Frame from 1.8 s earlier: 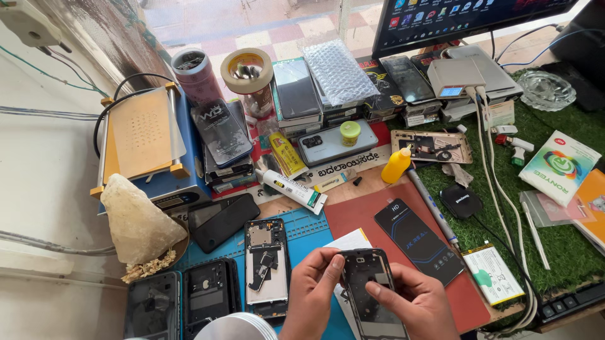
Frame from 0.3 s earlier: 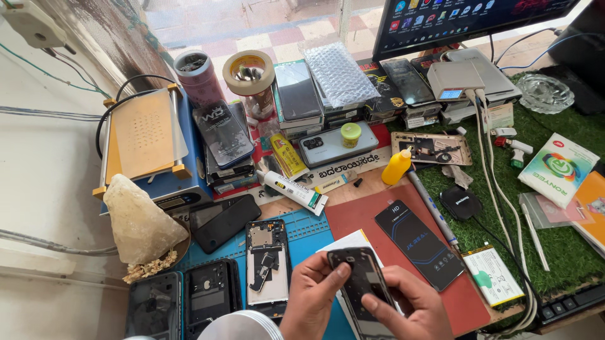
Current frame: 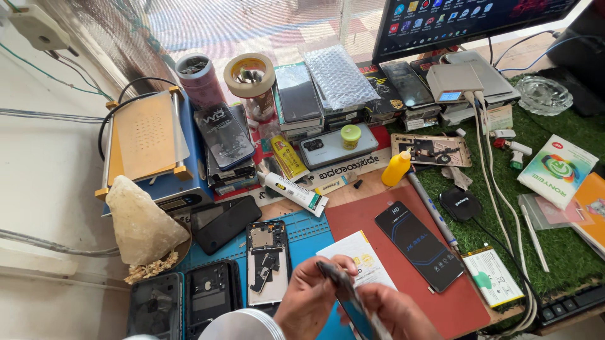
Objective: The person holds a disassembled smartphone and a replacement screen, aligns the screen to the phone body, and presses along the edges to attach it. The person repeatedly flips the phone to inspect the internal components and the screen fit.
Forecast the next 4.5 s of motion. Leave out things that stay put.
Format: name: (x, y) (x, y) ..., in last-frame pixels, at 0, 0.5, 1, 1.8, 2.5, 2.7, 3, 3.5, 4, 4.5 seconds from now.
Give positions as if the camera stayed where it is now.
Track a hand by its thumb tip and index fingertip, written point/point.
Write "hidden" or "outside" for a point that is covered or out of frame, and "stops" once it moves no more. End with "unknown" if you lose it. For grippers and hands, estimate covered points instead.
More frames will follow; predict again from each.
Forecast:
disassembled smartphone body: (354, 304) (361, 293) (363, 291) (360, 291) (359, 289) (359, 288) (358, 287) (385, 292) (359, 290) (358, 286)
left hand: (331, 279)/(338, 275) (343, 272)/(350, 243) (340, 260)/(343, 263) (343, 265)/(341, 260) (343, 262)/(337, 262) (343, 263)/(335, 264) (338, 261)/(336, 262) (346, 267)/(353, 250) (326, 256)/(341, 253) (327, 250)/(342, 250)
right hand: (376, 294)/(355, 298) (377, 308)/(378, 301) (371, 298)/(381, 289) (377, 301)/(378, 279) (377, 300)/(385, 266) (364, 311)/(377, 275) (342, 318)/(355, 260) (413, 284)/(368, 272) (419, 283)/(395, 275) (413, 266)/(434, 225)

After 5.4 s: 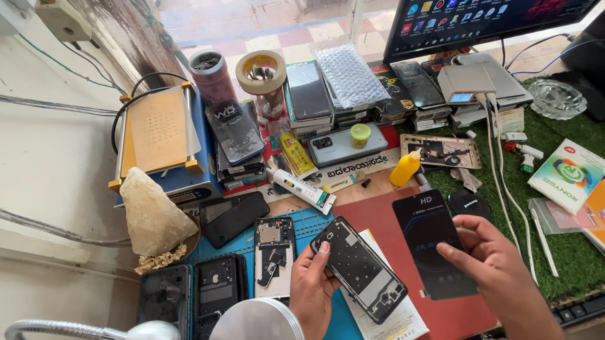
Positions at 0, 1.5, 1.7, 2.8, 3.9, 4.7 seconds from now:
disassembled smartphone body: (359, 270) (346, 272) (346, 272) (343, 271) (344, 271) (339, 271)
black replacement screen marked HD: (436, 245) (366, 274) (366, 275) (365, 272) stops
right hand: (446, 251)/(449, 230) (382, 287)/(384, 259) (379, 287)/(382, 259) (379, 287)/(383, 258) (376, 287)/(379, 258) (375, 285)/(378, 254)

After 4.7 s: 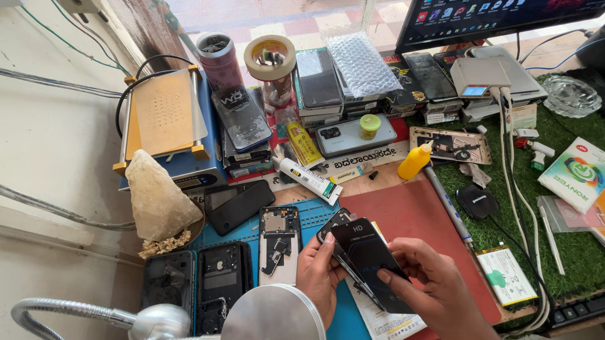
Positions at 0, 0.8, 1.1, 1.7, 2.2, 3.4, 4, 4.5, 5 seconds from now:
black replacement screen marked HD: (373, 264) (375, 261) (375, 261) (377, 257) (378, 257) (377, 247) (395, 239) (413, 256) (413, 252)
left hand: (328, 234)/(346, 233) (328, 234)/(344, 235) (328, 234)/(345, 236) (330, 234)/(346, 234) (330, 233)/(347, 236) (328, 232)/(344, 226) (301, 230)/(317, 206) (299, 233)/(311, 206) (306, 234)/(315, 207)
right hand: (384, 279)/(387, 248) (385, 275)/(386, 246) (385, 273)/(387, 247) (388, 264)/(388, 240) (391, 263)/(392, 235) (366, 280)/(388, 232) (382, 279)/(405, 230) (393, 283)/(425, 244) (384, 286)/(420, 245)

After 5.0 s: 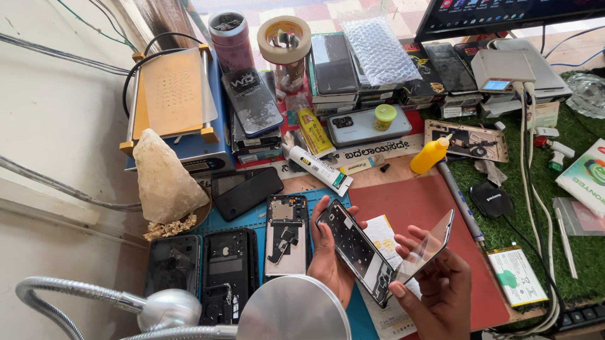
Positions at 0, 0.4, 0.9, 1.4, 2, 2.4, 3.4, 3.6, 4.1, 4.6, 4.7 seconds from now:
black replacement screen marked HD: (424, 249) (425, 249) (422, 245) (418, 247) (410, 248) (405, 248) (391, 247) (389, 246) (388, 246) (383, 246) (382, 246)
left hand: (315, 225)/(324, 198) (316, 227)/(325, 200) (326, 229)/(329, 201) (332, 233)/(331, 203) (337, 233)/(334, 205) (336, 234)/(335, 206) (341, 234)/(339, 205) stops
right hand: (393, 281)/(432, 242) (394, 282)/(428, 239) (394, 281)/(434, 243) (392, 280)/(432, 239) (388, 280)/(424, 241) (385, 281)/(421, 239) (379, 285)/(411, 227) (378, 285)/(412, 226) stops

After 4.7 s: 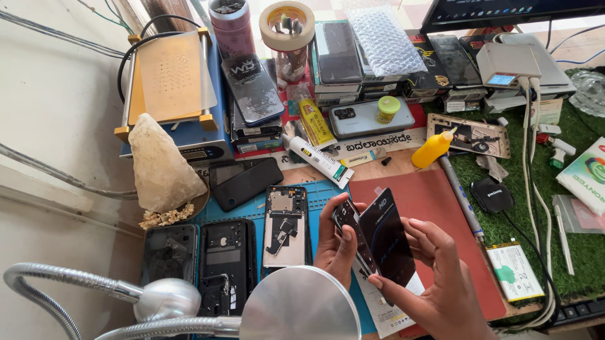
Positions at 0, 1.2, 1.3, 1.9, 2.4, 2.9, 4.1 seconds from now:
black replacement screen marked HD: (387, 240) (385, 234) (383, 235) (387, 234) (374, 238) (369, 235) (356, 238)
left hand: (345, 230)/(342, 197) (364, 242)/(347, 198) (367, 246)/(348, 198) (368, 247)/(343, 196) (367, 250)/(342, 196) (370, 252)/(344, 196) (354, 225)/(332, 190)
right hand: (377, 280)/(415, 219) (385, 280)/(401, 224) (385, 280)/(401, 224) (387, 273)/(407, 222) (382, 280)/(394, 229) (379, 278)/(389, 230) (371, 280)/(368, 251)

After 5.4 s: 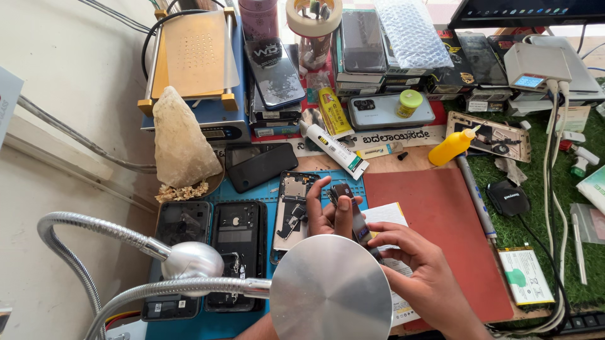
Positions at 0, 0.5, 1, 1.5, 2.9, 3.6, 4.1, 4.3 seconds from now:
disassembled smartphone body: (348, 215) hidden hidden hidden (411, 229) (429, 240) stops
black replacement screen marked HD: (360, 225) (356, 229) (368, 236) (363, 238) (420, 226) hidden hidden hidden
left hand: (344, 199)/(326, 182) (309, 195)/(320, 186) (311, 197)/(332, 193) (317, 195)/(329, 181) (416, 237)/(395, 173) (417, 216)/(409, 185) (404, 200)/(406, 183) (405, 199)/(409, 193)
right hand: (373, 267)/(371, 247) (383, 289)/(374, 253) (382, 284)/(382, 257) (375, 309)/(385, 278) (406, 294)/(419, 270) (445, 304)/(425, 256) (468, 279)/(414, 246) (468, 279)/(414, 246)

